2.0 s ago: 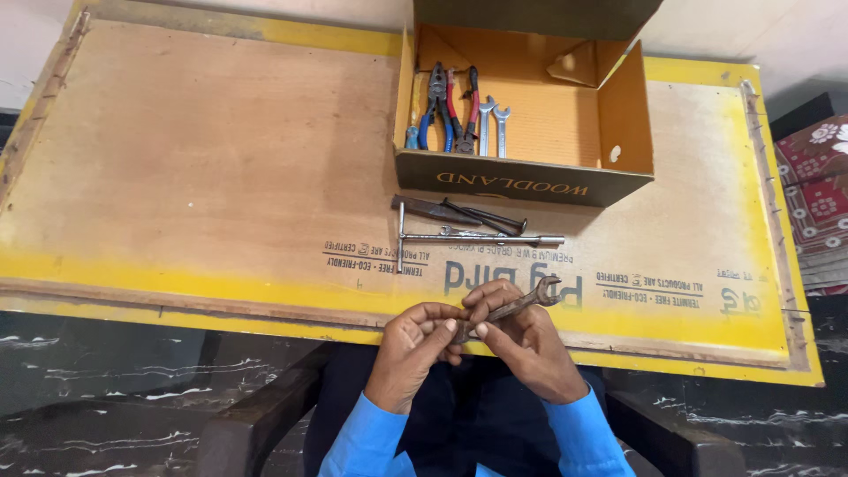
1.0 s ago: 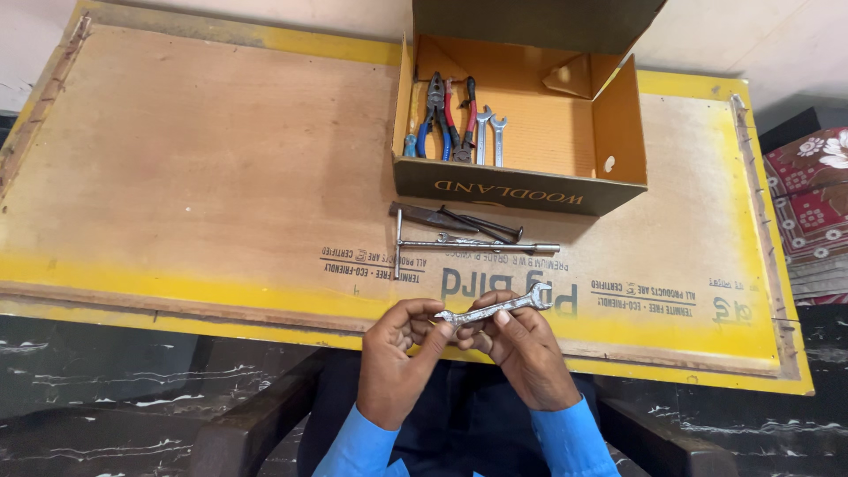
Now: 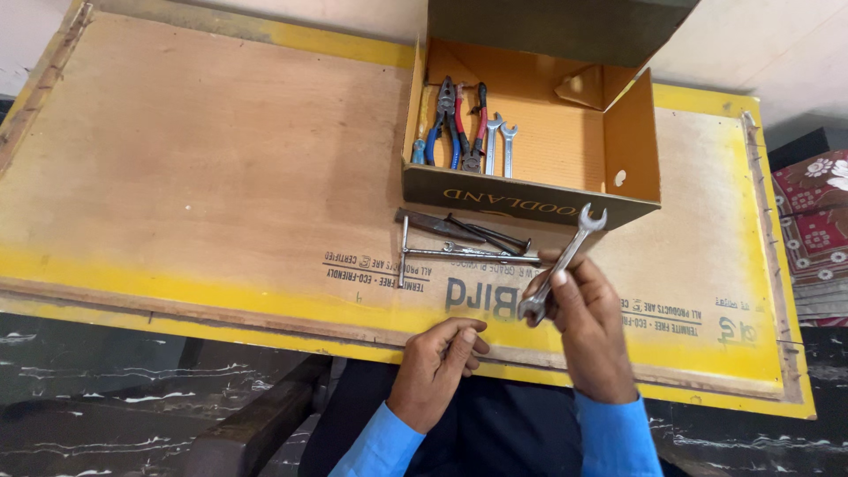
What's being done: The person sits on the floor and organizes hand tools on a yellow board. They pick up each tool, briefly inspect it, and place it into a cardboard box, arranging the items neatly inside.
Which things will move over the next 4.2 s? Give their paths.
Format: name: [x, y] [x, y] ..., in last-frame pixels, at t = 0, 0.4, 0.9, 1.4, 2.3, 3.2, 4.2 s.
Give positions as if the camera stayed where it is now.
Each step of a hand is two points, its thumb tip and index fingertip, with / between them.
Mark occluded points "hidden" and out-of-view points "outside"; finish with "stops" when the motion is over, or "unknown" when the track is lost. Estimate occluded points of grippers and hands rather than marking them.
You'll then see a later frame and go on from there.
large silver open-end wrench: [563, 262] [608, 166] [556, 141] [535, 157] stops
short thick dark bolt: [498, 237] [498, 237] [498, 237] [498, 237] [498, 237] [498, 237] [543, 279]
left hand: [472, 331]/[484, 329] [477, 334]/[476, 327] [476, 345]/[476, 332] [478, 342]/[475, 331] outside outside [495, 341]/[491, 305]
right hand: [558, 274]/[540, 259] [603, 179]/[592, 162] [552, 150]/[553, 152] [536, 169]/[539, 165] [554, 275]/[559, 258] [534, 276]/[546, 256] [558, 277]/[583, 256]

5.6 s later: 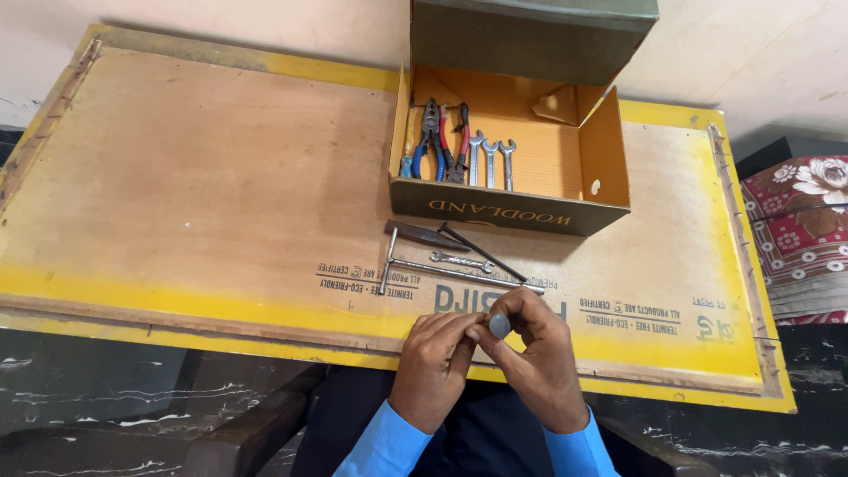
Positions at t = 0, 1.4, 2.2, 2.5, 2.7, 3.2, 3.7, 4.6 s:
short thick dark bolt: [496, 326] [490, 341] [571, 144] [568, 173] [573, 179] stops
T-handle socket wrench: [462, 276] [462, 276] [462, 276] [462, 276] [462, 276] [462, 276] [458, 271] [430, 291]
left hand: [472, 336]/[479, 313] [482, 328]/[506, 345] [477, 326]/[494, 344] [476, 326]/[493, 343] [479, 327]/[493, 346] [487, 338]/[499, 355] [418, 309]/[418, 308] [381, 305]/[380, 280]
right hand: [474, 332]/[493, 323] [501, 304]/[492, 313] [562, 136]/[569, 134] [562, 172]/[572, 156] [570, 171]/[585, 152] [564, 150]/[582, 125] [491, 293]/[497, 272] [478, 321]/[470, 330]

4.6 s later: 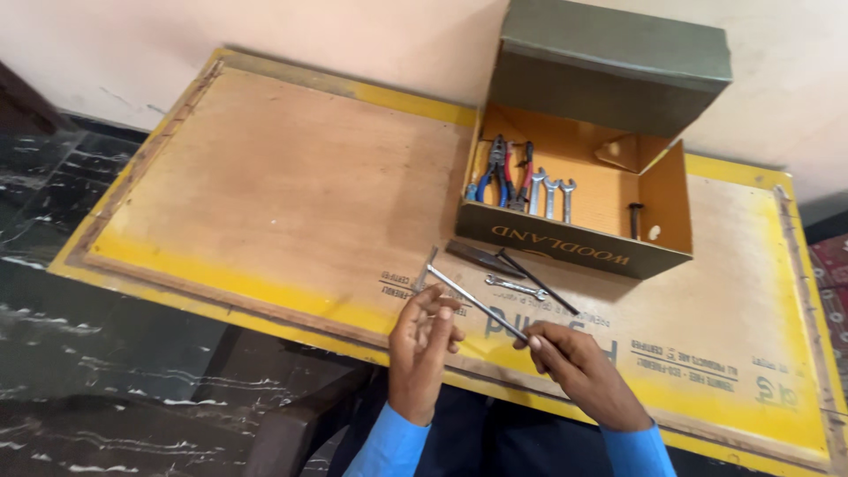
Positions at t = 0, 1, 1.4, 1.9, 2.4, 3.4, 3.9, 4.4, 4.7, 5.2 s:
T-handle socket wrench: [484, 309] [524, 343] [497, 323] [497, 320] [489, 318] [492, 315] [494, 320] [557, 229] [565, 157] [555, 138]
left hand: [447, 309]/[446, 288] [511, 336]/[513, 318] [436, 302]/[441, 289] [426, 296]/[434, 282] [425, 295]/[434, 279] [440, 296]/[449, 283] [456, 295]/[462, 290] [514, 276]/[519, 265] [540, 229]/[545, 206] [544, 219]/[543, 204]
right hand: [531, 340]/[521, 349] [548, 359]/[541, 347] [583, 354]/[580, 336] [591, 350]/[583, 333] [587, 349]/[577, 334] [583, 351]/[569, 334] [552, 357]/[545, 336] [598, 261]/[591, 247] [604, 186]/[603, 175] [590, 147]/[586, 138]

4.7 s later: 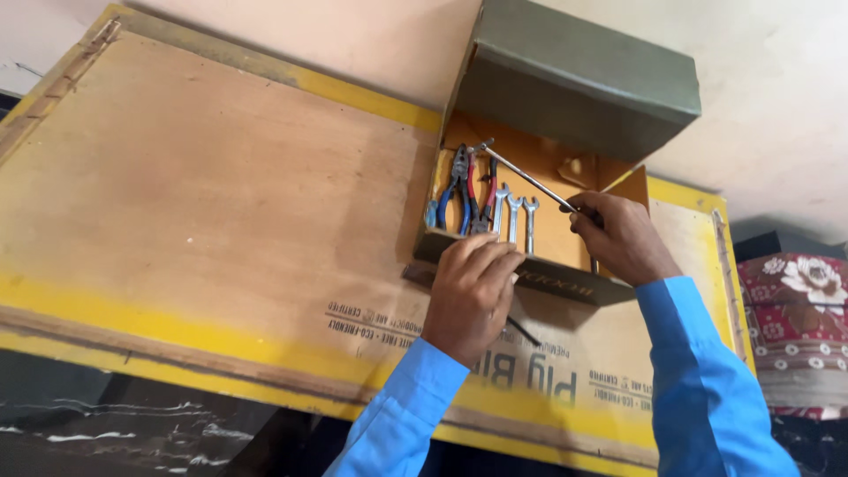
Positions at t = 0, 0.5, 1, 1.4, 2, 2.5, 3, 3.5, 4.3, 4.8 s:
T-handle socket wrench: [533, 182] [516, 150] [509, 146] [523, 138] stops
long thin dark bolt: [517, 327] [517, 327] [517, 327] [517, 327] [517, 327] [501, 322] [520, 391] [521, 420] [495, 404] [474, 418]
left hand: [510, 278]/[518, 253] [509, 256]/[510, 239] [498, 260]/[505, 241] [505, 250]/[512, 229] [444, 342]/[459, 331] [462, 402]/[473, 395] [508, 421]/[506, 381] [520, 434]/[527, 414] [502, 409]/[501, 392] [480, 380]/[473, 365]
right hand: [574, 220]/[572, 206] [552, 164]/[548, 154] [550, 161]/[545, 147] [536, 183]/[543, 181] [528, 342]/[534, 318] [523, 349]/[530, 345] [505, 416]/[507, 400] [503, 429]/[503, 406] [490, 441]/[491, 420] [489, 463]/[476, 416]

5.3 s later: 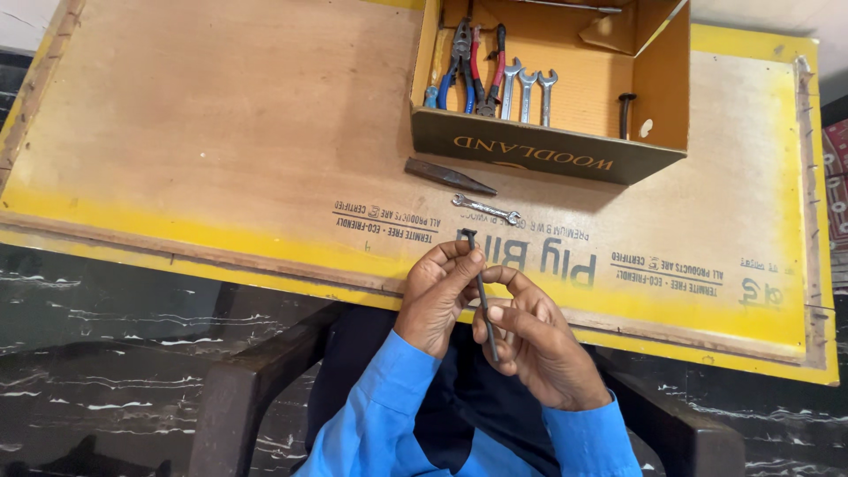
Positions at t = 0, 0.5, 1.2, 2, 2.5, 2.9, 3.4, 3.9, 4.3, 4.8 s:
long thin dark bolt: [482, 297] [484, 293] [622, 64] [599, 104] stops
small silver open-end wrench: [486, 208] [486, 208] [486, 208] [486, 208] [486, 208] [481, 208] [483, 226] [485, 250] [486, 284] [501, 296]
left hand: [476, 255]/[474, 251] [476, 259]/[483, 240] [479, 265]/[493, 261] [491, 275]/[502, 277] [494, 275]/[505, 283] [478, 271]/[488, 303] [474, 273]/[484, 300] [473, 266]/[458, 231] [488, 285]/[491, 266] [505, 300]/[505, 273]
right hand: [495, 303]/[481, 276] [487, 323]/[485, 310] [612, 105]/[610, 100] [600, 132]/[614, 122] [611, 117]/[619, 115] [497, 226]/[509, 207] [500, 239]/[507, 232] [483, 270]/[483, 259] [476, 288]/[473, 264] [479, 294]/[478, 274]

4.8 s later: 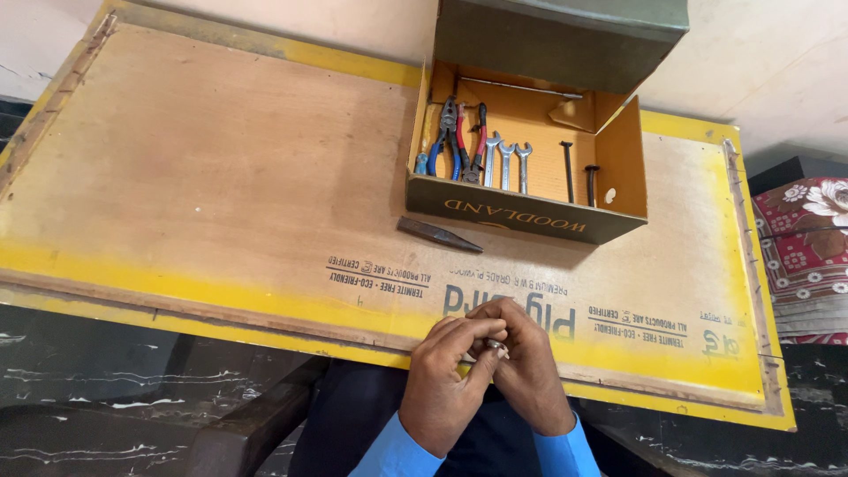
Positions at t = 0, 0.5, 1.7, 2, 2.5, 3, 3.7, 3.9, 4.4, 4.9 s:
small silver open-end wrench: [496, 347] [494, 343] [461, 326] [466, 324] [467, 327] [472, 331] [475, 328] [474, 334] [471, 334] [587, 140]
left hand: [500, 351]/[501, 325] [500, 348]/[495, 314] [423, 299]/[434, 290] [424, 307]/[444, 295] [425, 309]/[446, 301] [436, 315]/[448, 318] [456, 329]/[457, 308] [452, 325]/[454, 313] [456, 321]/[463, 297] [454, 312]/[478, 313]
right hand: [473, 345]/[473, 325] [482, 352]/[477, 331] [487, 358]/[484, 326] [498, 350]/[494, 319] [499, 350]/[495, 320] [511, 337]/[502, 321] [510, 340]/[502, 327] [497, 353]/[495, 337] [485, 355]/[477, 346] [581, 150]/[581, 150]

